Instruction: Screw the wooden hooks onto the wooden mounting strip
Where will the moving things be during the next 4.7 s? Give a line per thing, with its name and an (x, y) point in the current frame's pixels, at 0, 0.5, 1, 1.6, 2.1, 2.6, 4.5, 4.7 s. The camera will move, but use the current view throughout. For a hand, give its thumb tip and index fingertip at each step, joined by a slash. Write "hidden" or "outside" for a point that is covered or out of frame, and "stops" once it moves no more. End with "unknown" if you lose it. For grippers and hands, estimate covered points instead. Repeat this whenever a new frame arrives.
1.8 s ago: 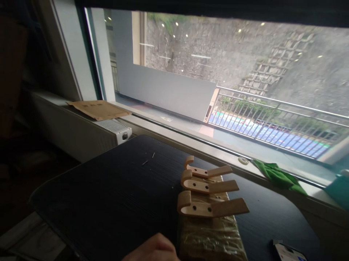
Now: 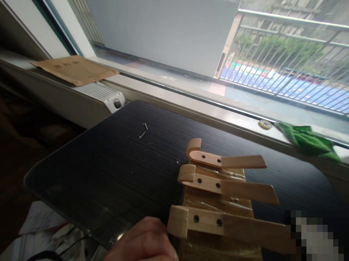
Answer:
wooden hook: hidden hidden outside outside outside outside hidden (211, 250)
black-handled screwdriver: hidden hidden outside outside outside outside hidden (269, 260)
small metal screw: (142, 135) (142, 135) (142, 135) (142, 135) (142, 135) (142, 135) (133, 135) (144, 135)

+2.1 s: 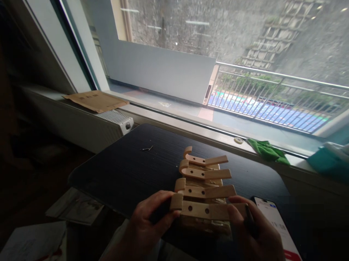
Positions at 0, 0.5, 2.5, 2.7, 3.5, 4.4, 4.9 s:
wooden hook: (204, 211) (203, 210) hidden (199, 210) (215, 212) (217, 214) (220, 212)
black-handled screwdriver: (250, 218) (241, 212) hidden (229, 209) (226, 210) (229, 211) (243, 245)
small metal screw: (145, 149) (145, 149) (142, 149) (154, 147) hidden hidden hidden
left hand: (176, 209)/(175, 196) (177, 210)/(177, 198) (143, 147)/(142, 143) (151, 149)/(153, 150) (212, 213)/(211, 218) (213, 214)/(218, 221) (212, 215)/(211, 221)

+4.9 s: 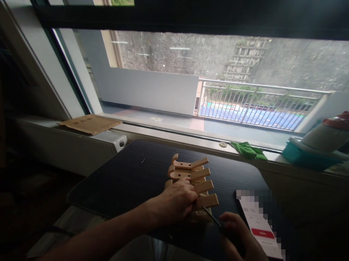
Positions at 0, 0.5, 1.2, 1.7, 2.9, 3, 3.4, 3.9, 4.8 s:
black-handled screwdriver: (220, 225) (218, 214) (204, 205) (201, 194) (197, 193) (197, 193) (193, 196) (192, 195) hidden
left hand: (195, 206)/(194, 211) (193, 206)/(199, 201) (193, 206)/(197, 204) (194, 206)/(204, 197) (192, 206)/(198, 205) (192, 205)/(199, 205) (191, 207)/(190, 206) (192, 207)/(190, 208) (193, 206)/(194, 206)
right hand: (223, 233)/(218, 220) (223, 223)/(211, 213) (210, 211)/(197, 215) (200, 200)/(196, 208) unknown

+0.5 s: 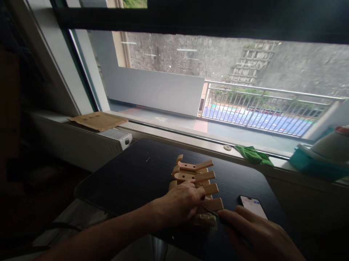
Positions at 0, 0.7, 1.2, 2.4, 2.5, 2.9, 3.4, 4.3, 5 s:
black-handled screwdriver: (224, 219) (210, 208) (208, 197) (203, 195) (203, 195) (199, 198) (198, 198) hidden (200, 198)
left hand: (198, 208)/(203, 204) (198, 209)/(201, 207) (199, 209)/(209, 200) (197, 208)/(203, 208) (197, 208)/(204, 208) (195, 210)/(195, 208) (197, 210)/(195, 210) (197, 208)/(198, 208) (195, 211)/(194, 213)
right hand: (229, 228)/(217, 217) (216, 215)/(202, 218) (207, 203)/(202, 211) unknown

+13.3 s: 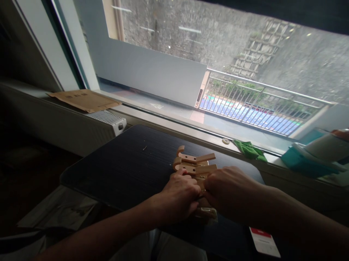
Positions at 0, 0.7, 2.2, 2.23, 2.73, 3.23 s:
right hand: (209, 195)/(214, 205) (205, 196)/(206, 199) (207, 197)/(210, 201) (209, 197)/(212, 201) (204, 195)/(203, 200) (205, 199)/(203, 207)

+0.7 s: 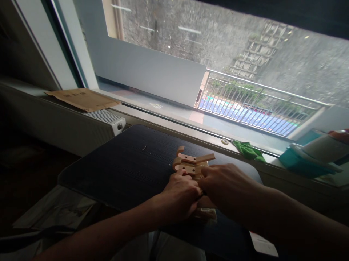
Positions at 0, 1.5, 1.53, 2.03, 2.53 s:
right hand: (205, 196)/(206, 199) (208, 197)/(210, 201) (209, 197)/(212, 201) (204, 195)/(203, 200) (205, 198)/(203, 207)

